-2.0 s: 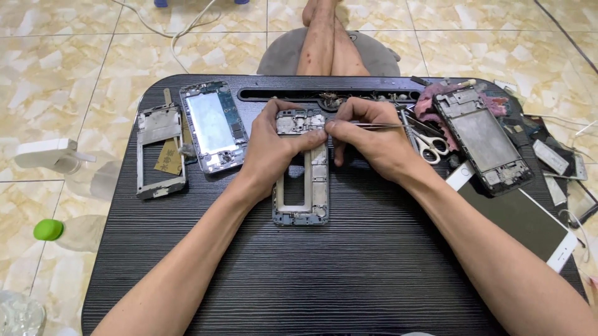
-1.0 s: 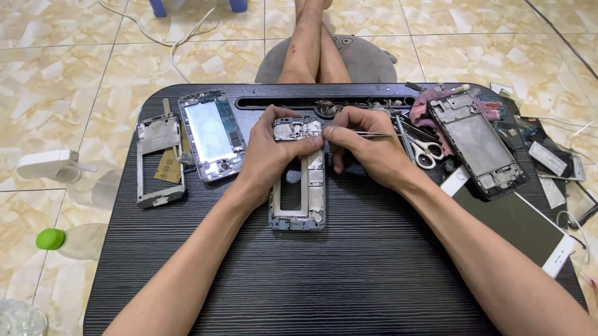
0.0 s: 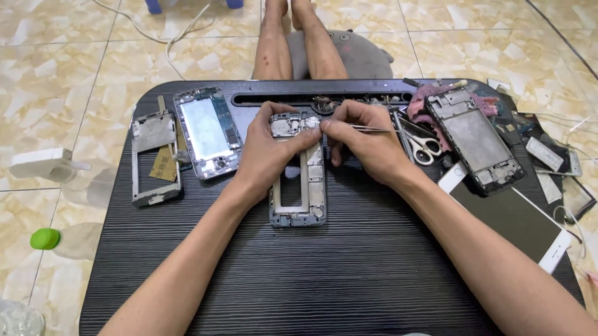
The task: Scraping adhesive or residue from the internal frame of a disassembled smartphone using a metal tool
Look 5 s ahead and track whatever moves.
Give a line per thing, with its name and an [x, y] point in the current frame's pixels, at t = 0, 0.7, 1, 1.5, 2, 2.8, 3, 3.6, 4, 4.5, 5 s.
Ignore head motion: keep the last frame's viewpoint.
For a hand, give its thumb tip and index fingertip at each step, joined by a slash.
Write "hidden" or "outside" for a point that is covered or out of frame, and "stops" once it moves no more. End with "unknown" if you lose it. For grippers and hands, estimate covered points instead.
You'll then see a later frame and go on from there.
left hand: [326, 136]/[297, 114] [317, 137]/[296, 116] [317, 136]/[296, 116] [323, 135]/[297, 114] [323, 136]/[298, 113] [323, 134]/[299, 112] [323, 135]/[298, 113] [315, 135]/[300, 115] [314, 137]/[300, 116] [322, 134]/[301, 113] [321, 133]/[299, 112]
right hand: [324, 123]/[331, 134] [324, 126]/[330, 135] [326, 126]/[332, 136] [324, 123]/[331, 131] [323, 122]/[329, 130] [326, 118]/[326, 123] [324, 119]/[326, 123] [325, 119]/[327, 126] stops

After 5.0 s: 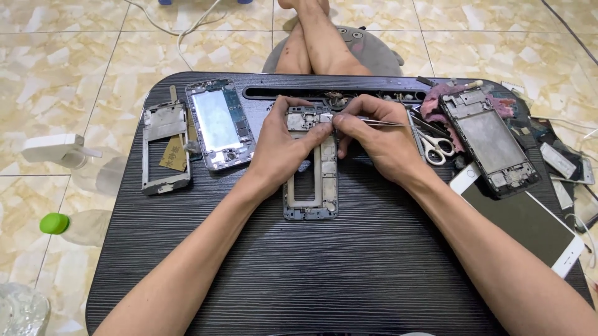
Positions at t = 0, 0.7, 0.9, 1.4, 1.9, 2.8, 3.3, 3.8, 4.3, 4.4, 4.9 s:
metal tweezers: [363, 120] [364, 119] [365, 121] [368, 130] [367, 135] stops
left hand: [334, 127]/[312, 106] [334, 126]/[312, 106] [331, 127]/[309, 106] [326, 133]/[311, 107] [322, 128]/[307, 104] [322, 132]/[307, 107] [325, 129]/[307, 107] [321, 132]/[307, 106] stops
right hand: [337, 117]/[338, 123] [336, 116]/[340, 123] [336, 120]/[340, 126] [333, 127]/[336, 132] [333, 122]/[337, 129] [329, 125]/[335, 131] stops

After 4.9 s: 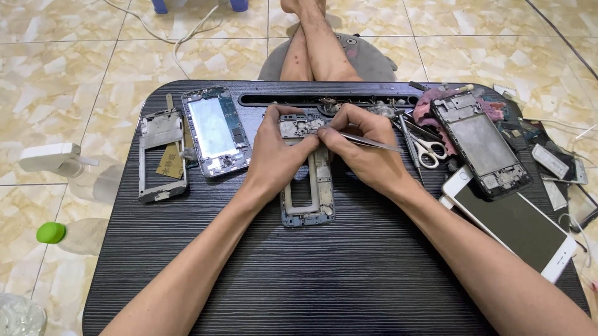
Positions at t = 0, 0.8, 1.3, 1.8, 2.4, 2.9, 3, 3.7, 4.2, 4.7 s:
gray phone midframe with blue ends: [306, 170] [306, 169] [307, 171] [305, 169] [306, 170] [306, 169] [306, 170] [305, 169] [305, 169] [316, 151]
metal tweezers: [358, 139] [358, 140] [358, 141] [357, 137] [359, 135] [358, 133] [358, 133] [360, 133] [362, 129] [371, 122]
right hand: [323, 128]/[328, 138] [323, 126]/[328, 138] [323, 128]/[327, 138] [323, 125]/[327, 133] [323, 128]/[329, 138] [323, 130]/[325, 135] [323, 129]/[323, 133] [323, 128]/[325, 129] [327, 122]/[328, 126] [337, 110]/[346, 108]

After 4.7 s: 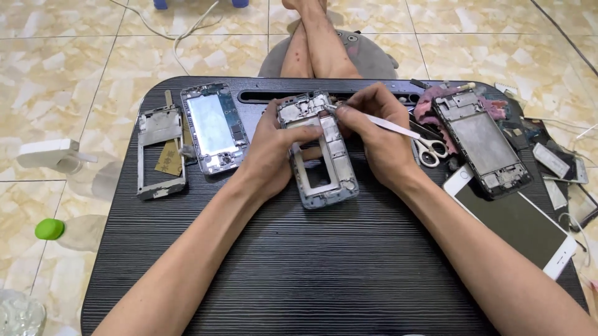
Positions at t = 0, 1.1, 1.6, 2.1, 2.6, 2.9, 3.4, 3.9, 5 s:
metal tweezers: [373, 120] [358, 127] [354, 134] [358, 126] [361, 126] [359, 126] [361, 125] [364, 124] [375, 120]
left hand: [326, 130]/[303, 101] [310, 124]/[290, 81] [310, 125]/[295, 83] [316, 127]/[300, 85] [312, 129]/[295, 83] [315, 128]/[298, 83] [315, 130]/[297, 83] [316, 134]/[304, 85] [326, 142]/[314, 96]
right hand: [339, 108]/[347, 106] [331, 126]/[332, 117] [323, 121]/[320, 118] [333, 120]/[337, 110] [331, 119]/[334, 111] [331, 120]/[335, 112] [333, 119]/[337, 114] [334, 118]/[341, 117] [340, 121]/[352, 116]

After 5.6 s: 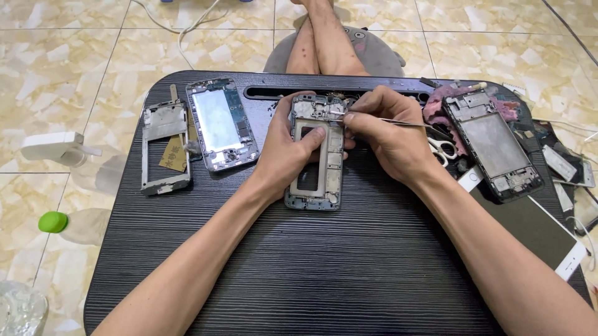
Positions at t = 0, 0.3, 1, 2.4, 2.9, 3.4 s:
gray phone midframe with blue ends: [317, 152] [313, 152] [316, 150] [321, 115] [308, 136] [317, 132]
metal tweezers: [380, 119] [376, 123] [381, 118] [356, 185] [350, 184] [360, 186]
left hand: [324, 133]/[315, 92] [323, 131]/[313, 96] [321, 129]/[309, 91] [228, 94]/[304, 81] [227, 86]/[300, 76] [226, 82]/[305, 70]
right hand: [346, 118]/[358, 115] [343, 119]/[353, 116] [347, 112]/[357, 109] [350, 161]/[332, 138] [343, 164]/[323, 150] [353, 150]/[335, 146]

